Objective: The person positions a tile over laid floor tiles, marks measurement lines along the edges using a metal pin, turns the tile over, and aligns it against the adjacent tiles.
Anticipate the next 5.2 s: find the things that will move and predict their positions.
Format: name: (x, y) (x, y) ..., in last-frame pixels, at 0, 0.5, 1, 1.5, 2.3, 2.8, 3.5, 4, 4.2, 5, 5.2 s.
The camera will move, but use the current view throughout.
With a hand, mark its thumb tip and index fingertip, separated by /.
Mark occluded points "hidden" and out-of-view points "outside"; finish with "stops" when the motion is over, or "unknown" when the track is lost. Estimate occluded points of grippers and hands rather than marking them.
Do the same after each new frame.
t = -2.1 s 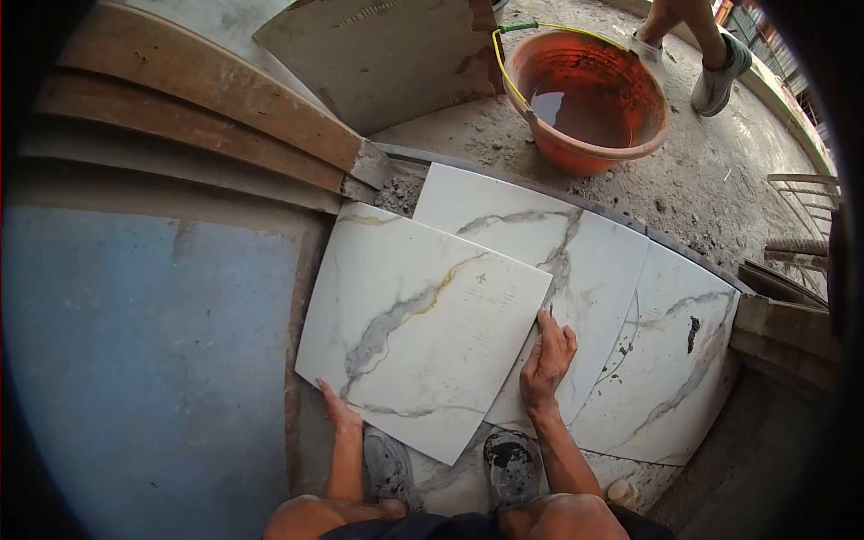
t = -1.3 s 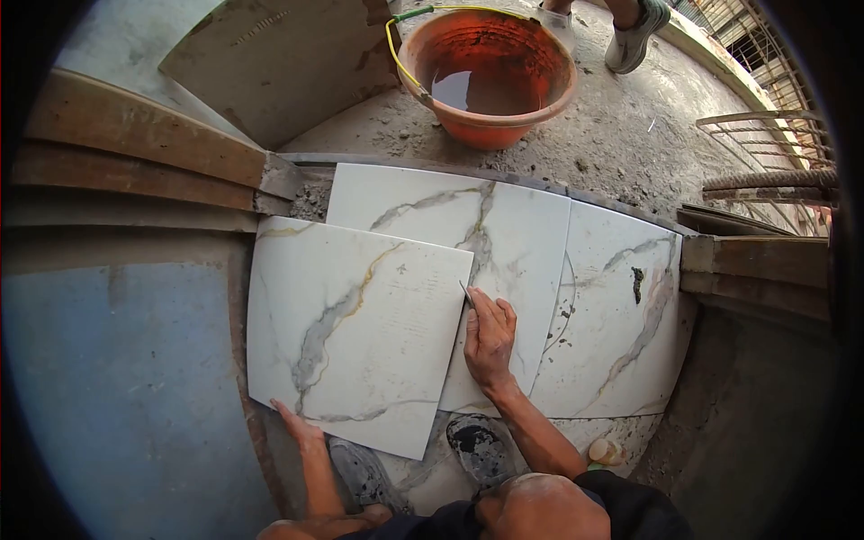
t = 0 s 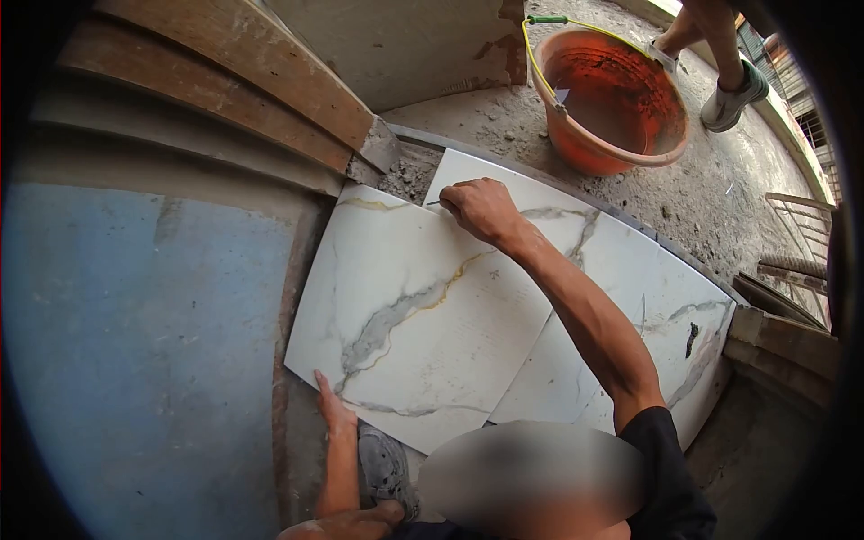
thin metal pin: (435, 202) (428, 204) (426, 205) (482, 211) (431, 207) (580, 298) (572, 286) stops
right hand: (452, 201)/(455, 203) (446, 201)/(445, 205) (442, 199)/(447, 205) (499, 225)/(499, 224) (451, 209)/(450, 211) (583, 311)/(584, 310) (571, 301)/(572, 309) (573, 301)/(576, 304) (575, 297)/(575, 297) (573, 299)/(573, 301) (570, 301)/(573, 304)

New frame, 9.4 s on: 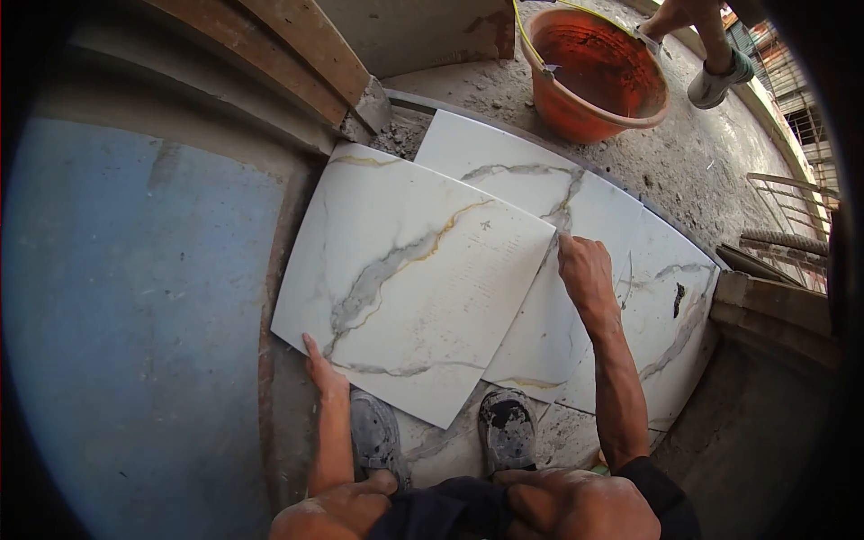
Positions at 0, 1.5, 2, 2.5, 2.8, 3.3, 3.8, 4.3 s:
thin metal pin: (558, 234) (562, 235) (551, 251) (564, 233) (550, 256) (561, 234) (562, 238) (553, 253)
right hand: (569, 250)/(566, 252) (575, 255)/(572, 258) (563, 273)/(561, 277) (577, 251)/(576, 254) (562, 275)/(561, 278) (569, 251)/(573, 255) (569, 254)/(574, 259) (559, 270)/(564, 272)

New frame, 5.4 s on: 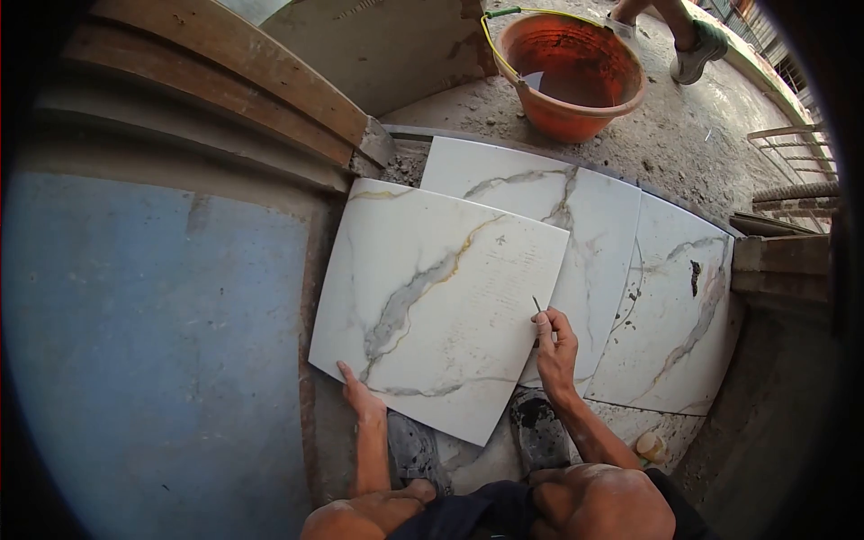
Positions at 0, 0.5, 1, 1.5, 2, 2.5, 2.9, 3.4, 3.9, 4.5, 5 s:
white marble-patterned tile: (429, 304) (444, 295) (447, 291) (446, 292) (455, 289) (452, 294) (447, 300) (444, 297) (449, 293) (439, 291) (440, 292)
thin metal pin: (537, 305) (562, 294) (558, 284) (561, 284) (558, 279) (557, 276) (554, 277) (549, 277) (549, 275) (577, 270) (594, 245)
left hand: (339, 362)/(355, 360) (351, 354)/(365, 352) stops
right hand: (541, 316)/(537, 322) (567, 307)/(562, 310) (563, 295)/(560, 298) (565, 295)/(561, 300) (568, 290)/(566, 294) (566, 286)/(563, 291) (563, 283)/(564, 292) (559, 285)/(563, 292) (558, 286)/(561, 291) (585, 281)/(583, 284) (601, 257)/(599, 258)

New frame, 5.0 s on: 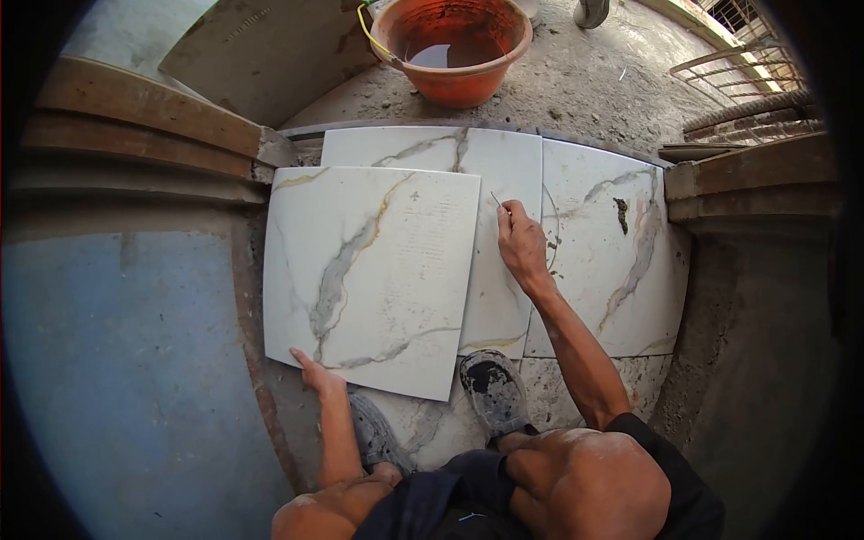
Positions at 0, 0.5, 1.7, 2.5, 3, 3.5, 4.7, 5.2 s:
thin metal pin: (495, 200) (474, 201) (497, 190) (484, 178) (485, 178) (488, 177) stops
right hand: (504, 210)/(504, 212) (486, 211)/(484, 209) (506, 198)/(506, 202) (491, 190)/(488, 184) (486, 192)/(484, 190) (487, 189)/(482, 191) stops

